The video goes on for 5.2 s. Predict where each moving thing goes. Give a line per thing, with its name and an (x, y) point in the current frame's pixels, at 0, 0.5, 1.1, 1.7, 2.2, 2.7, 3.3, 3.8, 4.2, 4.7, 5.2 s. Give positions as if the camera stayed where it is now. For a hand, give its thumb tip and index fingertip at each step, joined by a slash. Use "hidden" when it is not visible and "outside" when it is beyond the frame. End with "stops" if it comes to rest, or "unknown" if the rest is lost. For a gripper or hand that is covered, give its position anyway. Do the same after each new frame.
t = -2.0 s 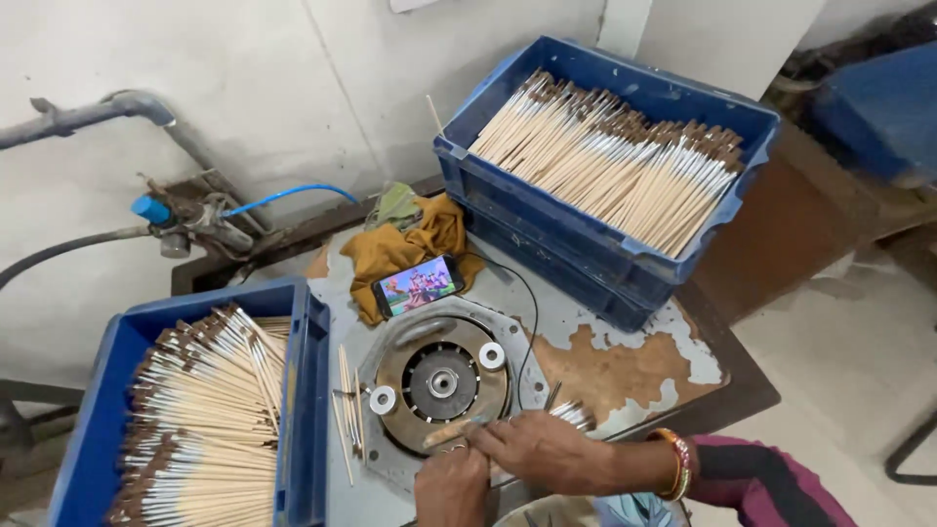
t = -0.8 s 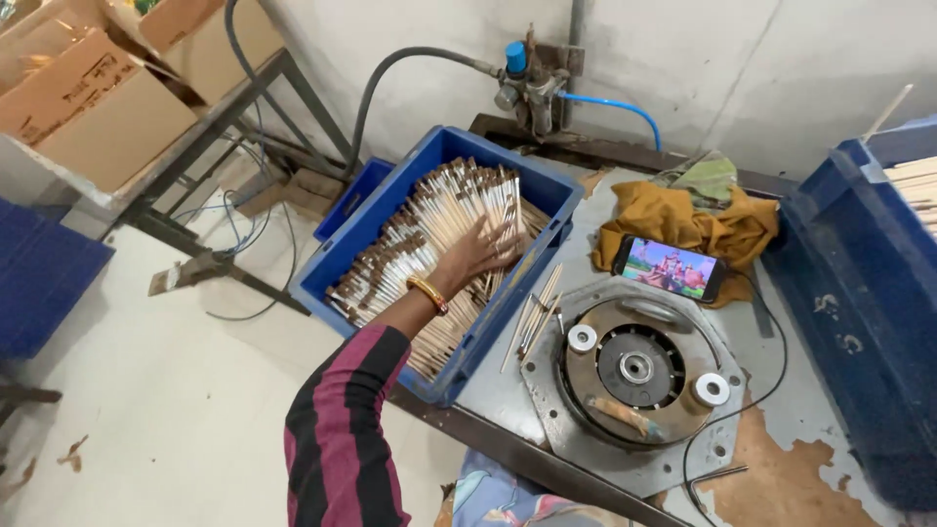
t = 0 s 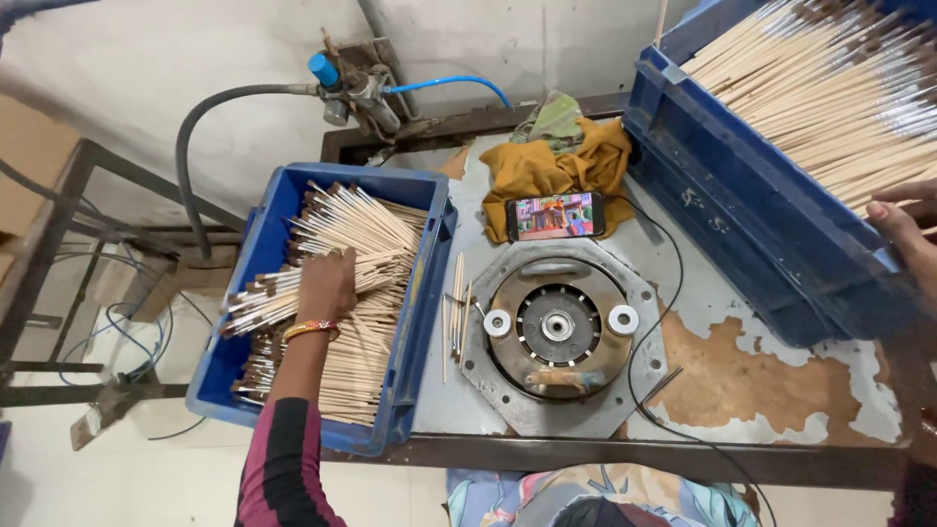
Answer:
large bundle of wooden paintbrushes: (310, 288) (288, 289) (322, 298) (296, 300) (530, 460) (526, 468) (472, 455) (488, 463) (503, 444) stops
small bunch of wooden paintbrushes: hidden hidden hidden hidden hidden hidden (613, 303) (557, 326) (546, 400) (569, 330) (550, 368)
left hand: (346, 279)/(350, 260) (329, 272)/(331, 263) (357, 278)/(327, 260) (271, 282)/(265, 279) (529, 425)/(518, 381) (534, 431)/(529, 393) (480, 405)/(475, 391) (499, 427)/(486, 395) (530, 427)/(518, 387) (501, 413)/(490, 393) (514, 420)/(484, 382)
right hand: (879, 206)/(883, 203) (876, 211)/(882, 208) (875, 212)/(877, 212) (895, 207)/(897, 204) (473, 393)/(469, 360) (478, 414)/(470, 405) (631, 293)/(620, 299) (551, 331)/(552, 323) (531, 397)/(529, 380) (586, 334)/(578, 316) (552, 348)/(550, 348)

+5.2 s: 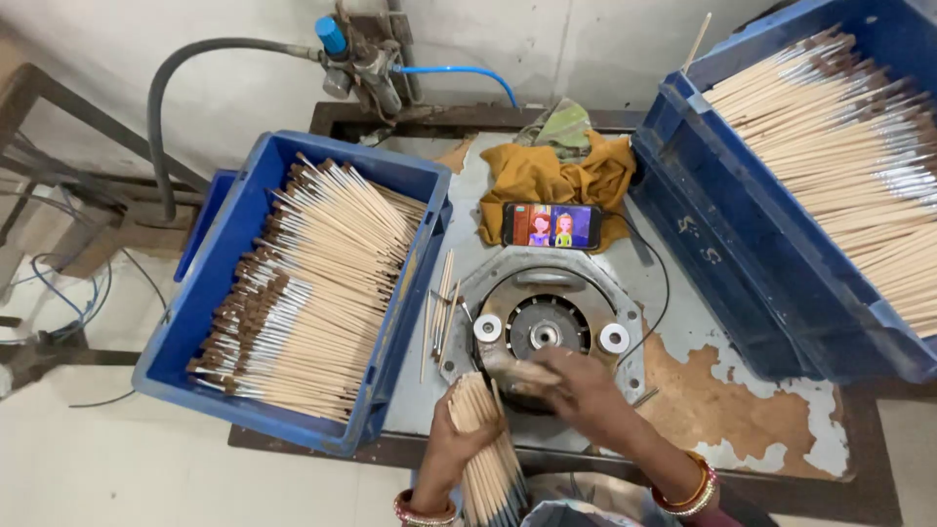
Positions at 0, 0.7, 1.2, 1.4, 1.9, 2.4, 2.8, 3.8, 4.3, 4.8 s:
small bunch of wooden paintbrushes: (548, 378) (569, 340) (586, 360) (574, 343) (544, 408) (568, 346) (555, 398) (579, 341) (542, 390) (571, 345)
left hand: (501, 426)/(471, 384) (489, 433)/(472, 401) (507, 424)/(487, 381) (487, 422)/(467, 396) (516, 431)/(504, 383) (486, 428)/(464, 400) (511, 436)/(497, 386) (499, 426)/(480, 395) (501, 435)/(475, 394) (495, 427)/(474, 403)
right hand: (552, 357)/(548, 357) (566, 348)/(559, 330) (560, 394)/(549, 373) (576, 340)/(565, 320) (547, 399)/(539, 366) (567, 346)/(553, 325) (552, 408)/(544, 391) (579, 358)/(573, 339) (546, 383)/(536, 360) (569, 345)/(560, 327)

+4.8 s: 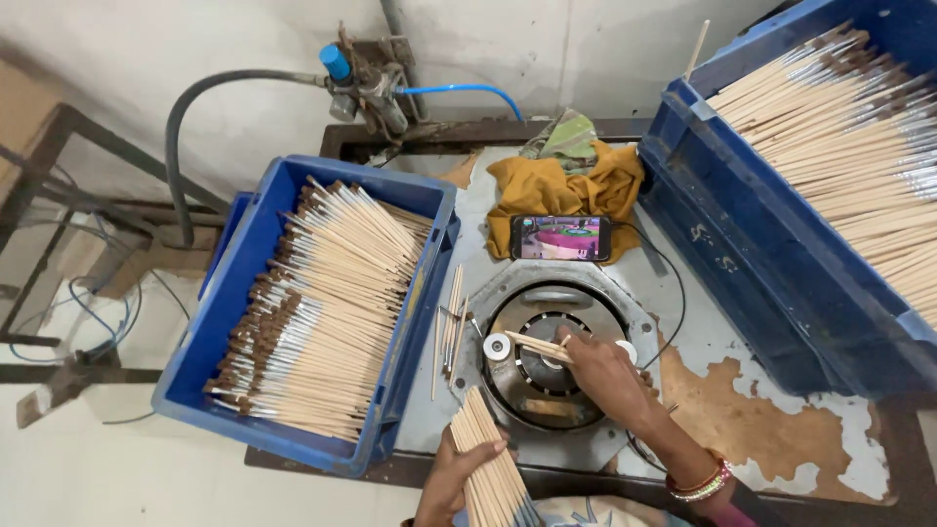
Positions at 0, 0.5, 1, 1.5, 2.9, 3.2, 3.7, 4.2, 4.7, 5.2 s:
small bunch of wooden paintbrushes: (574, 356) (561, 403) (569, 358) (576, 358) (551, 424) (577, 360) (544, 424) (568, 362) (603, 369) (579, 362)
left hand: (502, 442)/(482, 418) (518, 451)/(503, 403) (495, 453)/(474, 426) (509, 438)/(489, 409) (520, 445)/(504, 405) (508, 437)/(493, 416) (521, 444)/(506, 410) (495, 445)/(479, 426) (518, 450)/(506, 413) (504, 447)/(483, 419)
right hand: (572, 356)/(562, 338) (559, 421)/(546, 401) (565, 360)/(554, 346) (578, 367)/(568, 342) (555, 416)/(546, 394) (577, 358)/(567, 335) (549, 407)/(543, 381) (563, 360)/(553, 334) (561, 409)/(558, 390) (561, 366)/(555, 347)

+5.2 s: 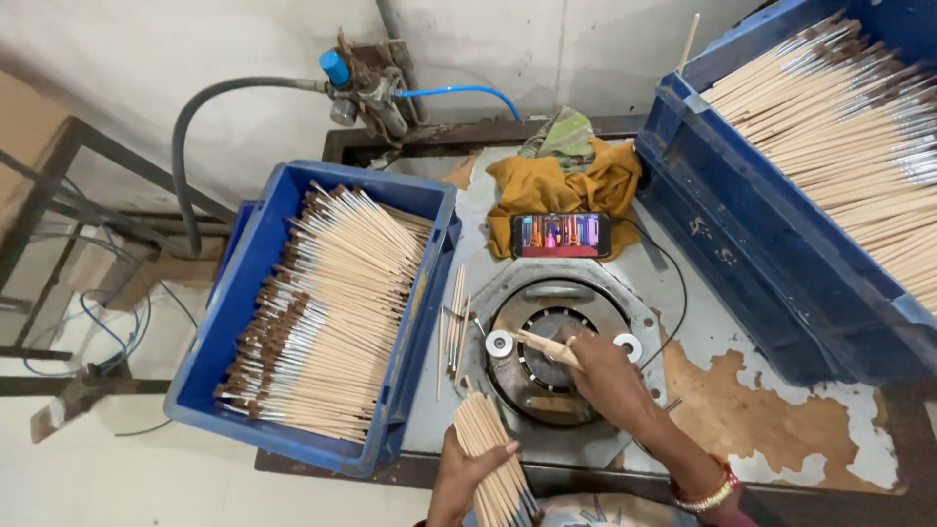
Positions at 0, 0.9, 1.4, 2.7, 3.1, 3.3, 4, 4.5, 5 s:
large bundle of wooden paintbrushes: (492, 463) (481, 472) (491, 455) (500, 461) (492, 471) (489, 479) (500, 466) (498, 452) (481, 446)
small bunch of wooden paintbrushes: (580, 360) (572, 365) (600, 355) (589, 356) (606, 349) (565, 356) (574, 357) (551, 419) (572, 358)
left hand: (507, 446)/(487, 419) (497, 450)/(483, 428) (509, 438)/(493, 411) (505, 430)/(494, 402) (509, 449)/(499, 413) (490, 439)/(487, 426) (514, 440)/(501, 414) (521, 443)/(507, 415) (491, 438)/(488, 422)
right hand: (562, 364)/(556, 346) (566, 360)/(557, 337) (576, 375)/(572, 354) (562, 362)/(565, 352) (573, 385)/(569, 363) (563, 363)/(553, 338) (576, 359)/(566, 334) (553, 394)/(546, 366) (571, 359)/(555, 337)

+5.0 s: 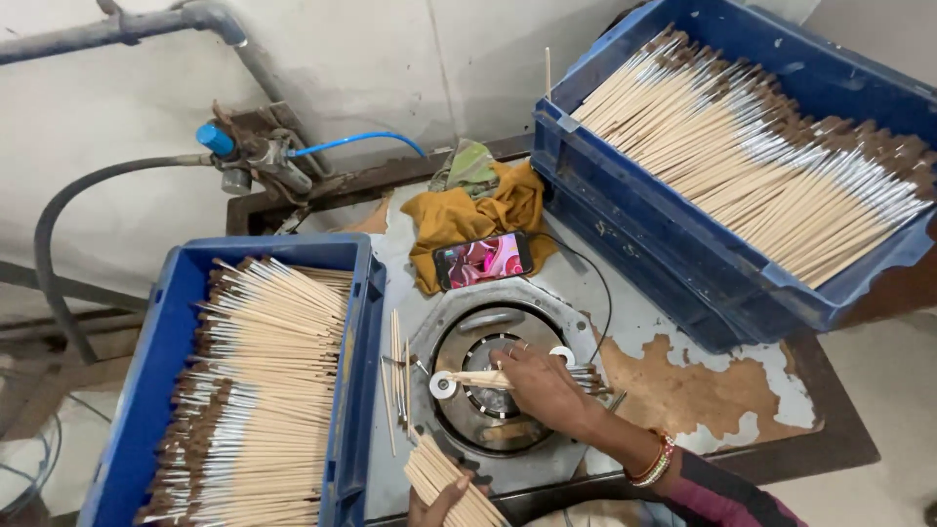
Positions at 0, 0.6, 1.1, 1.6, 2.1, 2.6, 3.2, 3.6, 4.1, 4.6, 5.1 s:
large bundle of wooden paintbrushes: (451, 489) (467, 494) (465, 513) (476, 509) (455, 500) (452, 491) (467, 516) (486, 499) (458, 507) stops
small bunch of wooden paintbrushes: (520, 381) (548, 370) (522, 385) (520, 405) (523, 427) (672, 254) (704, 154) hidden hidden hidden hidden
small bunch of wooden paintbrushes: hidden hidden hidden hidden hidden hidden hidden (509, 452) (535, 361) (511, 356) (514, 364)
left hand: (459, 479)/(454, 462) (482, 468)/(466, 444) (470, 476)/(452, 455) (482, 475)/(471, 442) (465, 467)/(449, 442) (460, 472)/(450, 455) (466, 488)/(457, 469) (509, 485)/(486, 438) (443, 468)/(443, 454) (466, 476)/(453, 459) (454, 472)/(449, 460)
right hand: (519, 382)/(500, 364) (527, 400)/(512, 381) (518, 384)/(503, 363) (491, 418)/(498, 417) (495, 442)/(495, 438) (654, 278)/(634, 257) (669, 182)/(658, 147) (534, 431)/(526, 407) (546, 358)/(539, 352) (503, 379)/(496, 380) (514, 370)/(509, 356)

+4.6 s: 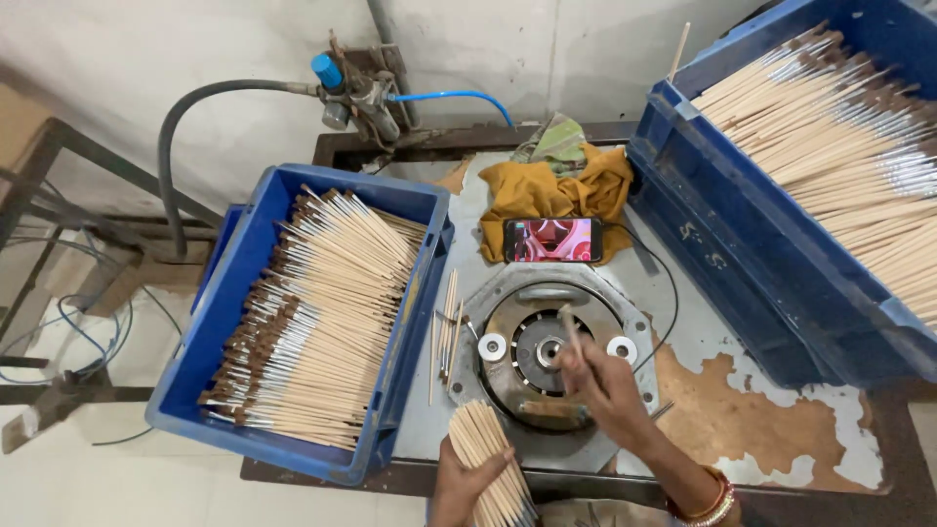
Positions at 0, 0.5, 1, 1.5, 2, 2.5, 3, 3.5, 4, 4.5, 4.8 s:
large bundle of wooden paintbrushes: (489, 467) (492, 470) (504, 472) (489, 470) (503, 465) (488, 472) (507, 473) (487, 483) (502, 474) (486, 474) (495, 471)
small bunch of wooden paintbrushes: (575, 344) (575, 353) (546, 437) (572, 358) (609, 380) (580, 362) (577, 418) (578, 367) (547, 440) (575, 360) (567, 380)
left hand: (504, 449)/(492, 429) (493, 442)/(487, 429) (525, 460)/(514, 430) (497, 451)/(486, 437) (522, 454)/(511, 428) (498, 456)/(482, 438) (530, 463)/(516, 431) (480, 446)/(482, 439) (526, 466)/(515, 433) (488, 448)/(487, 433) (509, 459)/(483, 426)
right hand: (563, 364)/(555, 364) (574, 359)/(572, 344) (557, 430)/(554, 416) (570, 360)/(562, 342) (574, 416)/(561, 392) (569, 368)/(564, 355) (568, 418)/(556, 393) (578, 370)/(572, 354) (551, 422)/(542, 402) (574, 365)/(566, 347) (561, 380)/(550, 362)

